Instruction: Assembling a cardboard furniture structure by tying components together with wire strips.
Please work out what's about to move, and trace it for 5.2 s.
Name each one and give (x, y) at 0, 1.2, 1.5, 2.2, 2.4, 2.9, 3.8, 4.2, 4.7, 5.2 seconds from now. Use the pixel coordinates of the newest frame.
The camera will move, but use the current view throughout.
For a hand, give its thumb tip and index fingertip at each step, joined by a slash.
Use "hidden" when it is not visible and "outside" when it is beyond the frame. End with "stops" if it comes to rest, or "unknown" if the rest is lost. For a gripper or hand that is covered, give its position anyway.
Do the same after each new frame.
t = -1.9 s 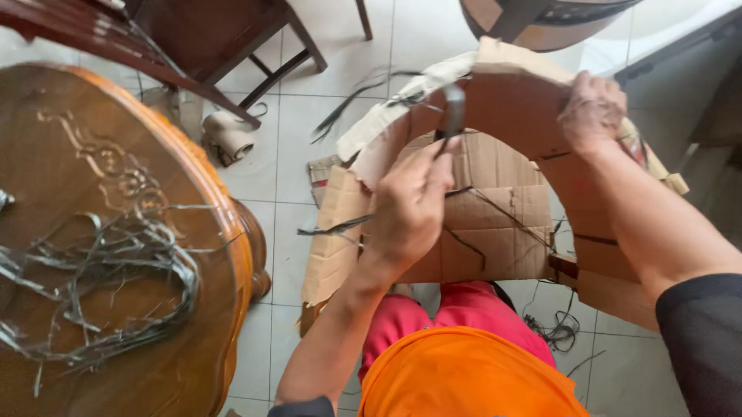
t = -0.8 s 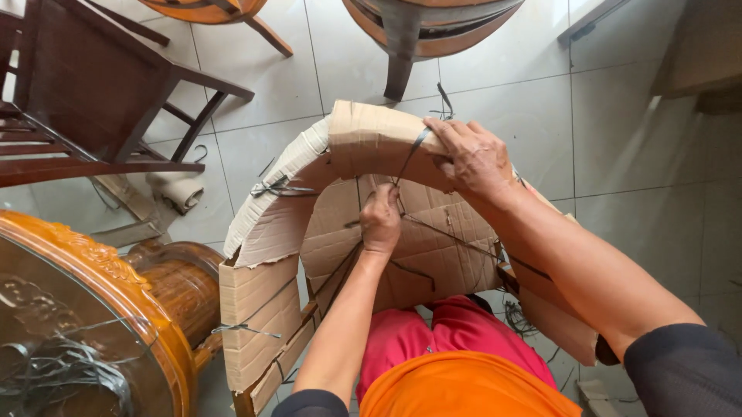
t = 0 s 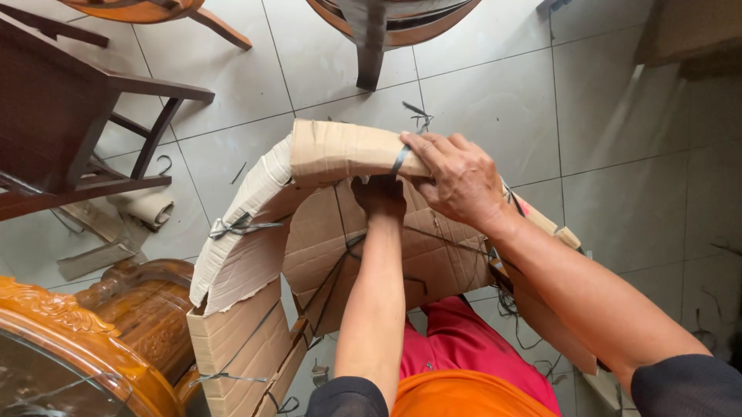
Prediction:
gray plastic tie strip: (401, 159) (405, 185) (406, 174) (406, 168) (406, 170) (408, 170) (403, 143) (384, 92) (397, 123) (391, 146)
left hand: (397, 186)/(395, 188) (388, 183)/(384, 181) (374, 188)/(369, 185) (355, 206)/(346, 203) (353, 209)/(343, 207) (392, 191)/(377, 190) (414, 152)/(399, 134) (401, 130)/(402, 140) (394, 122)/(393, 128) (393, 126)/(400, 135)
right hand: (408, 173)/(404, 134) (404, 116)/(403, 126) (378, 111)/(393, 104) (372, 127)/(378, 105) (381, 113)/(397, 105) (374, 118)/(374, 132) (380, 100)/(387, 116) (383, 97)/(389, 108) (405, 83)/(406, 104) (427, 113)/(417, 130)

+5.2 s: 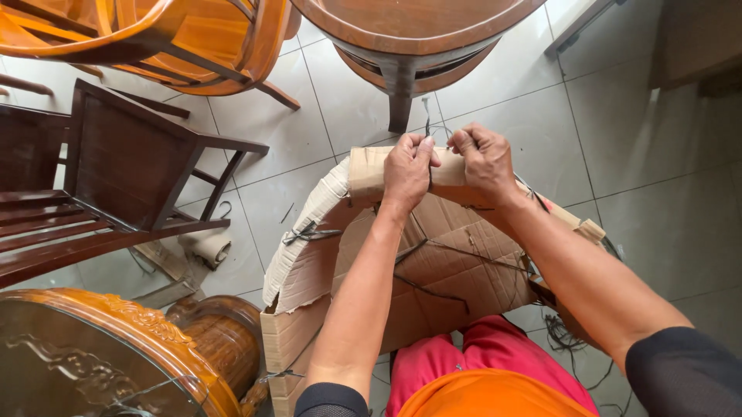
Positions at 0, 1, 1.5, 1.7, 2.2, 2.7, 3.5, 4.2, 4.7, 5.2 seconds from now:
gray plastic tie strip: (429, 156) (452, 142) (436, 153) (436, 147) (427, 159) (421, 169) (428, 152) (432, 170) stops
left hand: (429, 140)/(435, 148) (454, 148)/(455, 151) (443, 140)/(444, 137) (443, 141)/(443, 140) (430, 135)/(424, 121) (425, 134)/(418, 126) (438, 140)/(445, 157) (438, 140)/(443, 150) (432, 142)/(435, 148) (419, 134)/(432, 145)
right hand: (456, 127)/(449, 142) (475, 125)/(469, 116) (458, 145)/(460, 138) (446, 153)/(442, 158) (450, 130)/(448, 132) (475, 116)/(474, 125) (442, 145)/(435, 137) (468, 161)/(473, 166) (440, 162)/(436, 151) (441, 154)/(430, 149)

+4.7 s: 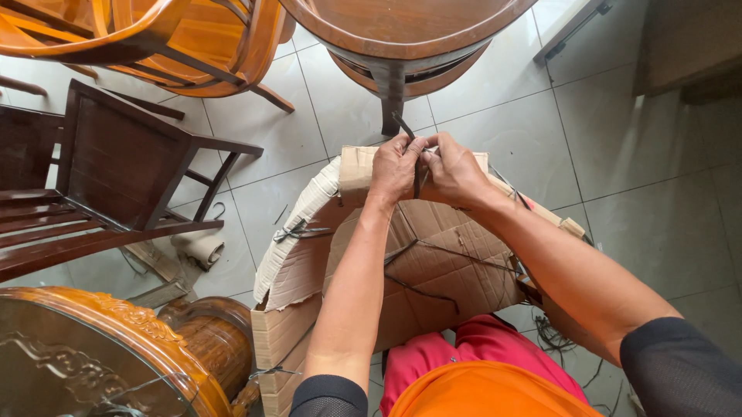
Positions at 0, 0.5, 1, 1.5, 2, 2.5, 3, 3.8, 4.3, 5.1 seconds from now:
gray plastic tie strip: (417, 168) (415, 167) (416, 159) (424, 157) (425, 163) (421, 175) (416, 173) (418, 158) (427, 140) (420, 145)
left hand: (420, 140)/(423, 146) (406, 132)/(419, 143) (419, 163)/(412, 147) (420, 161)/(419, 166) (417, 171)/(418, 181) (404, 177)/(406, 192) (405, 182)/(404, 197) (410, 162)/(423, 170) (436, 153)/(431, 147) (420, 140)/(422, 140)
right hand: (427, 159)/(423, 149) (427, 151)/(416, 146) (425, 149)/(422, 161) (424, 150)/(424, 160) (429, 142)/(434, 142) (442, 150)/(452, 152) (415, 115)/(416, 133) (423, 115)/(417, 128) (432, 128)/(438, 143) (433, 129)/(436, 142)

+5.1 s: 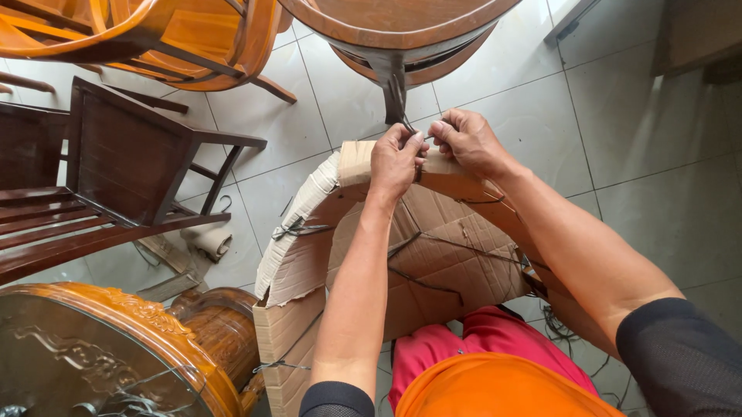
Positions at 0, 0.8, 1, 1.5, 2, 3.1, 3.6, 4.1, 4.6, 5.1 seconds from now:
cardboard-wrapped chair: (420, 233) (420, 233) (420, 233) (420, 233) (420, 233) (416, 251) (414, 250) (409, 255) (414, 256) (411, 260)
gray plastic tie strip: (420, 139) (413, 130) (422, 146) (423, 147) (424, 145) (417, 172) (417, 172) (417, 172) (417, 172) hidden
left hand: (420, 134)/(422, 134) (419, 147)/(401, 129) (415, 149)/(398, 130) (416, 149)/(419, 146) (424, 146)/(421, 149) (301, 364)/(257, 370) (295, 366)/(278, 367) (297, 387)/(280, 381) (310, 409)/(299, 410) outside
right hand: (433, 123)/(437, 136) (421, 132)/(420, 128) (420, 138)/(417, 138) (425, 144)/(423, 152) (427, 140)/(430, 148) (441, 177)/(441, 147) (419, 288)/(413, 272) (338, 379)/(328, 358) outside/(316, 383) outside/(305, 404)

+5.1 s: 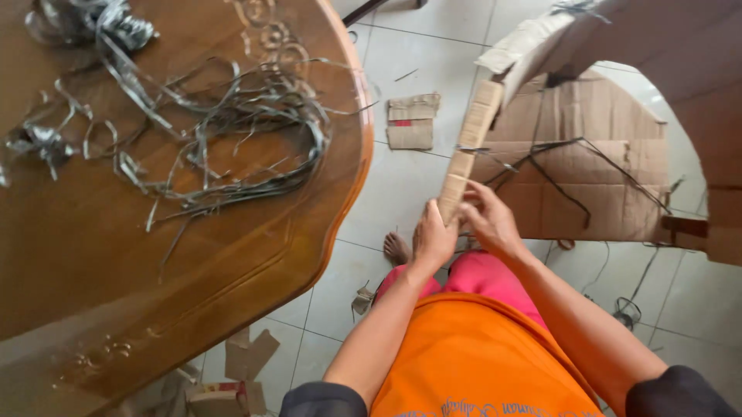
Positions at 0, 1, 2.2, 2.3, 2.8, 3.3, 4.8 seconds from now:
gray plastic tie strip: hidden (277, 218) (438, 163) (456, 146) (471, 130) (444, 122) (453, 175)
left hand: (457, 217)/(441, 204) (314, 233)/(318, 215) (355, 140)/(383, 145) (373, 115)/(399, 123) (432, 103)/(445, 116) (439, 110)/(450, 121) (449, 125)/(462, 126)
right hand: (459, 207)/(463, 181) (315, 223)/(319, 224) (572, 186)/(563, 199) (588, 175)/(584, 189) (576, 148)/(573, 153) (519, 135)/(514, 141) (462, 153)/(466, 151)

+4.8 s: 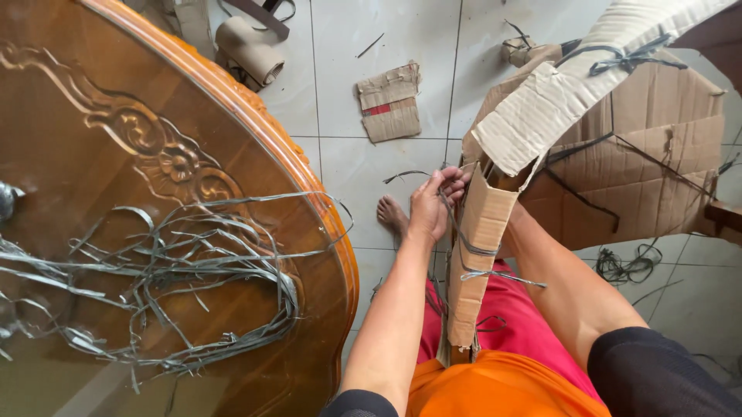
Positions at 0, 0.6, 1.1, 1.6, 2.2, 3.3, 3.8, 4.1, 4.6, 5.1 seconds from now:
gray plastic tie strip: (454, 222) (462, 238) (462, 260) (477, 287) (497, 234) (514, 249) (529, 222) (497, 234) (490, 211) (496, 226)
left hand: (440, 170)/(456, 169) (437, 220)/(456, 214) (469, 261)/(480, 260) (476, 290)/(490, 282) (511, 238)/(502, 256) (496, 254)/(504, 247) (499, 216)/(505, 213) (497, 222)/(495, 233) (496, 210)/(481, 233) (489, 203)/(476, 218)
right hand: (459, 182)/(463, 173) (532, 214)/(529, 197) (473, 236)/(468, 224) (510, 236)/(506, 249) (542, 226)/(523, 241) (535, 218)/(523, 228) (573, 243)/(559, 245) (522, 259)/(523, 262) (515, 229)/(506, 217) (486, 241)/(503, 222)

